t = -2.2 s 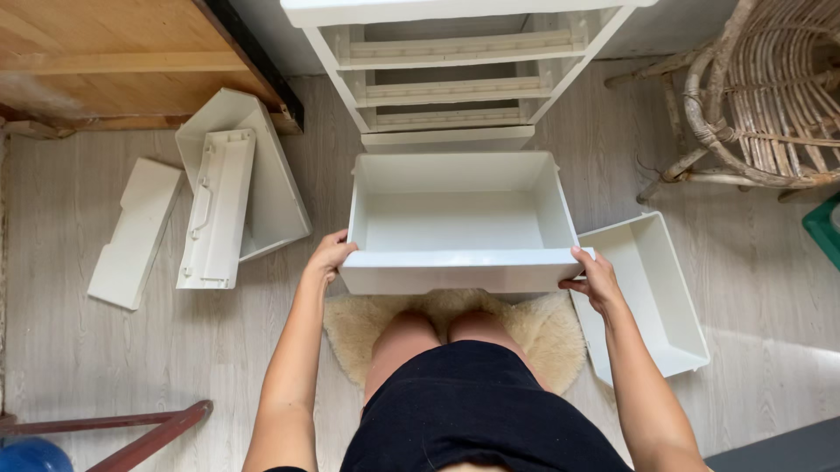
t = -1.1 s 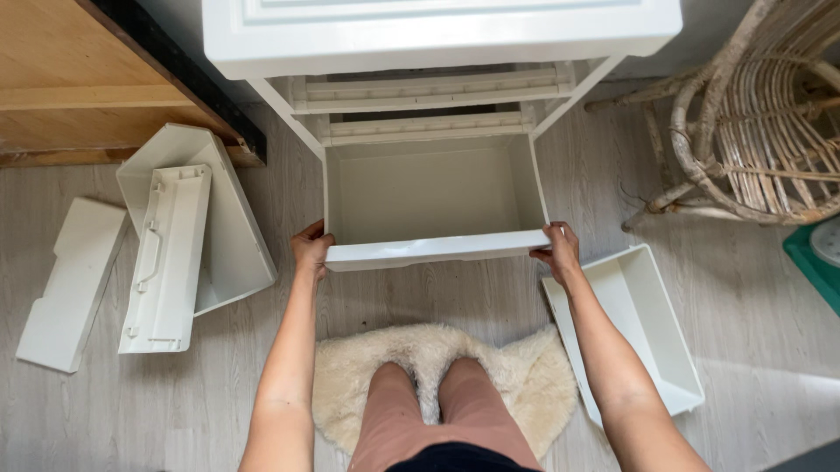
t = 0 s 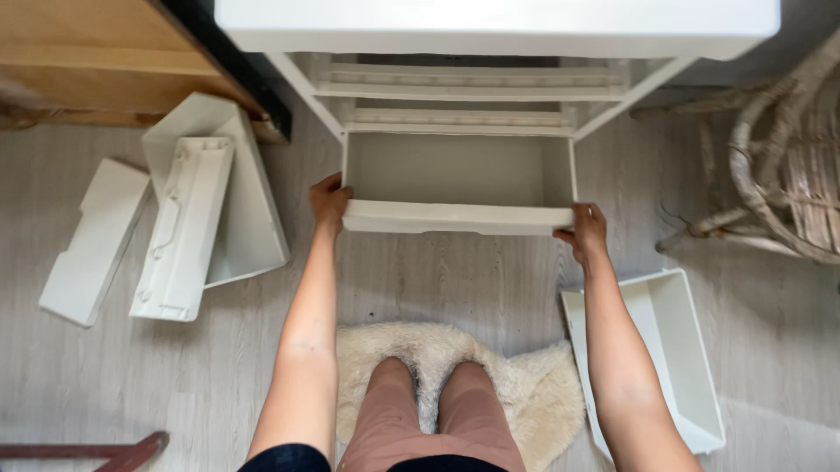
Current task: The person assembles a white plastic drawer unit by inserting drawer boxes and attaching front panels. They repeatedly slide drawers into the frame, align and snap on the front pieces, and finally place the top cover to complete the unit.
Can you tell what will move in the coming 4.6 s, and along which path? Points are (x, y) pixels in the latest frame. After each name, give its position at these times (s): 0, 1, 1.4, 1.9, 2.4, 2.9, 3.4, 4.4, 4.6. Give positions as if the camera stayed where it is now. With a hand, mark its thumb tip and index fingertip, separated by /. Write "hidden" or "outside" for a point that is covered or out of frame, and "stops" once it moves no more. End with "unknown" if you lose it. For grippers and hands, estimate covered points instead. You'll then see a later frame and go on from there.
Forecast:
white plastic drawer with attached front: (459, 186) (468, 157) (467, 158) (434, 160) stops
white plastic drawer box without front: (650, 364) (650, 364) (650, 364) (650, 364) (650, 364) (654, 347) (538, 327) (455, 268) (462, 282)
left hand: (349, 192)/(346, 174) (345, 153)/(350, 150) (358, 153)/(349, 142) (466, 256)/(453, 214) (526, 331)/(525, 310) (501, 323)/(500, 300) (523, 319)/(519, 296) (368, 278)/(357, 236) (373, 290)/(344, 240)
right hand: (577, 204)/(571, 205) (584, 161)/(587, 152) (574, 162)/(587, 142) (564, 241)/(576, 230) (553, 352)/(569, 338) (579, 292)/(597, 293) (525, 319)/(537, 306) (515, 306)/(506, 289) (515, 331)/(501, 308)

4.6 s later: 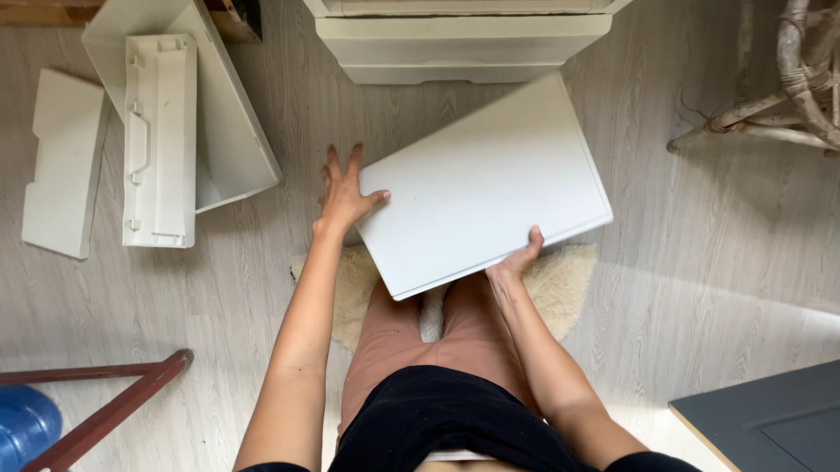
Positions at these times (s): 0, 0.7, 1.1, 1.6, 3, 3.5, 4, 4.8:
white plastic drawer box without front: (483, 186) (448, 140) stops
white plastic drawer front panel: (160, 140) (160, 140) (160, 140) (140, 163) (494, 203) (458, 231) (458, 227) (452, 233)
left hand: (392, 199)/(355, 147) (372, 202)/(369, 172) (218, 167)/(205, 142) (170, 188)/(153, 172) (424, 221)/(425, 184) (434, 247)/(441, 233) (432, 250)/(439, 234) (419, 242)/(421, 236)
right hand: (535, 232)/(519, 211) (462, 185)/(459, 192) (346, 168)/(358, 146) (350, 185)/(353, 174) (609, 215)/(626, 190) (543, 245)/(555, 219) (546, 237)/(555, 218) (502, 219)/(499, 214)

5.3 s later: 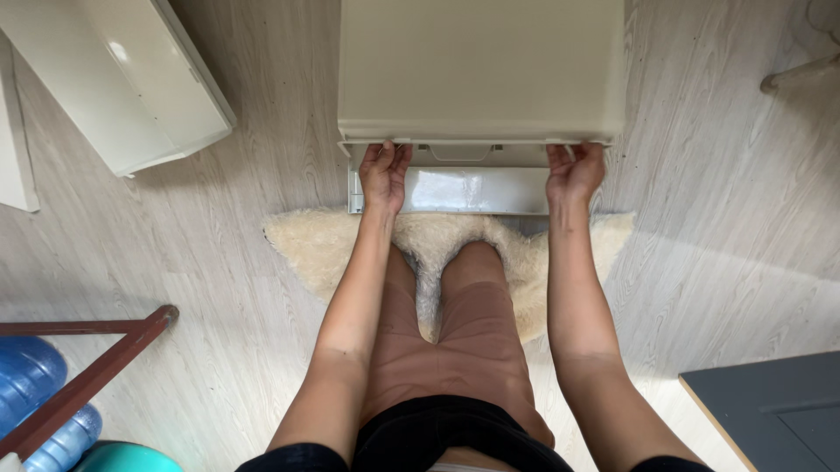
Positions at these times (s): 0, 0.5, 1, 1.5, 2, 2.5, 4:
white plastic drawer box without front: (480, 68) (486, 24) (480, 33) (465, 44) (462, 69) (465, 57) (457, 72)
white plastic drawer front panel: (466, 184) (466, 184) (456, 172) (466, 152) (452, 161) (453, 162) (434, 160)
left hand: (389, 142)/(390, 136) (380, 110)/(381, 92) (386, 201)/(390, 189) (399, 187)/(408, 172) (391, 187)/(401, 183) (392, 183)/(405, 176) (362, 171)/(388, 154)
right hand: (591, 138)/(581, 131) (629, 10)/(616, 16) outside (614, 34)/(607, 26) (599, 62)/(594, 54) (602, 28)/(596, 27) (587, 85)/(604, 37)

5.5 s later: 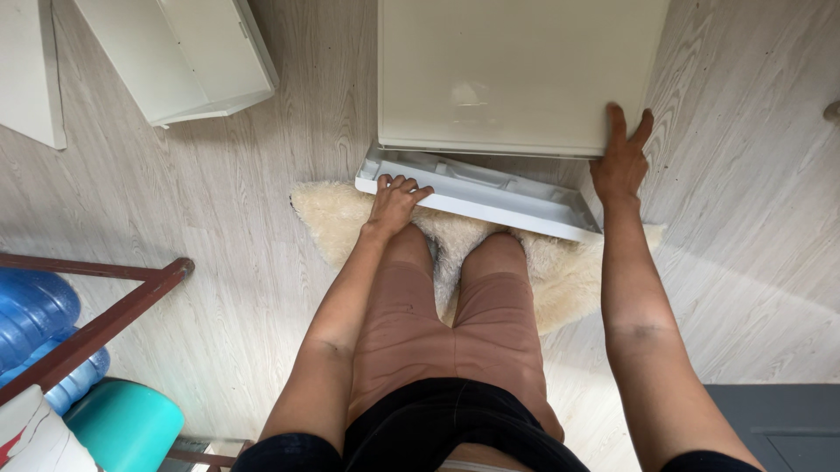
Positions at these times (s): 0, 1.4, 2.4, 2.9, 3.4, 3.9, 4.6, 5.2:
white plastic drawer box without front: (514, 68) (496, 74) (482, 63) (466, 56) (465, 54) (460, 53) (454, 47) (441, 43)
white plastic drawer front panel: (479, 193) (473, 175) (476, 176) (491, 175) (504, 178) (499, 180) (488, 169) (509, 173)
left hand: (406, 200)/(430, 189) (398, 182)/(411, 163) (554, 155)/(597, 137) (530, 146)/(583, 131) (529, 140)/(584, 131) (531, 131)/(576, 133) (529, 142)/(569, 135) (503, 147)/(534, 144)
right hand: (595, 160)/(615, 105) (629, 181)/(615, 187) (550, 183)/(580, 181) (557, 180)/(587, 175) (566, 182)/(597, 175) (565, 182)/(595, 178) (557, 174)/(586, 173) (573, 179)/(604, 175)

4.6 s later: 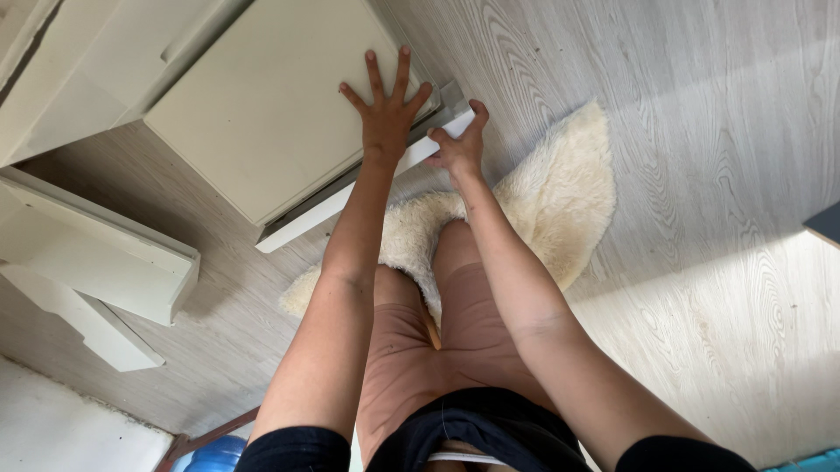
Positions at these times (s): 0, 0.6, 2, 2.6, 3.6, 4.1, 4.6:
white plastic drawer box without front: (282, 105) (269, 113) (267, 111) (266, 115) (278, 102) (274, 115) (281, 110)
white plastic drawer front panel: (367, 177) (390, 166) (380, 174) (391, 176) (445, 193) (424, 158) (376, 187)
left hand: (399, 118)/(425, 83) (380, 142)/(403, 117) (378, 130)/(414, 92) (372, 121)/(405, 77) (261, 254)/(258, 243) (349, 148)/(381, 100) (337, 152)/(375, 97)
right hand: (432, 132)/(471, 101) (451, 123)/(488, 89) (449, 150)/(479, 112) (466, 157)/(497, 121) (459, 206)/(433, 200) (429, 189)/(411, 185) (384, 198)/(367, 200)

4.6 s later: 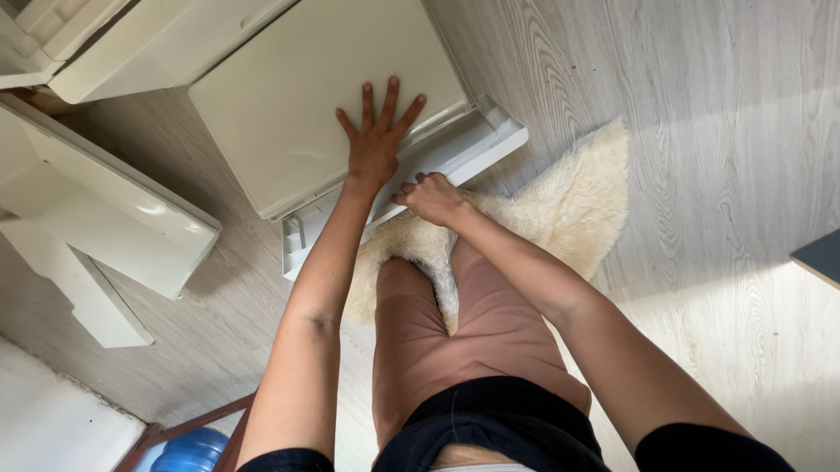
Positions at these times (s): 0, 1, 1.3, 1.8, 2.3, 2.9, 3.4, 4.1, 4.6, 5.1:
white plastic drawer box without front: (328, 98) (323, 98) (326, 99) (326, 95) (330, 86) (336, 86) (338, 88) (343, 87) (342, 99) (388, 75)
white plastic drawer front panel: (404, 186) (415, 180) (412, 178) (409, 180) (414, 174) (404, 182) (419, 172) (415, 176) (419, 172) (432, 159)
left hand: (373, 147)/(421, 97) (375, 140)/(425, 97) (376, 143)/(427, 97) (377, 144)/(428, 98) (375, 150)/(421, 95) (375, 149)/(421, 95) (379, 153)/(423, 97) (381, 153)/(428, 99) (394, 156)/(396, 109) (341, 215)/(332, 210)
right hand: (411, 198)/(394, 198) (421, 190)/(401, 193) (418, 190)/(400, 193) (418, 194)/(400, 198) (418, 198)/(407, 199) (405, 204)/(409, 207) (419, 199)/(417, 200) (414, 202)/(413, 205) (428, 187)/(415, 188) (446, 162)/(429, 159)

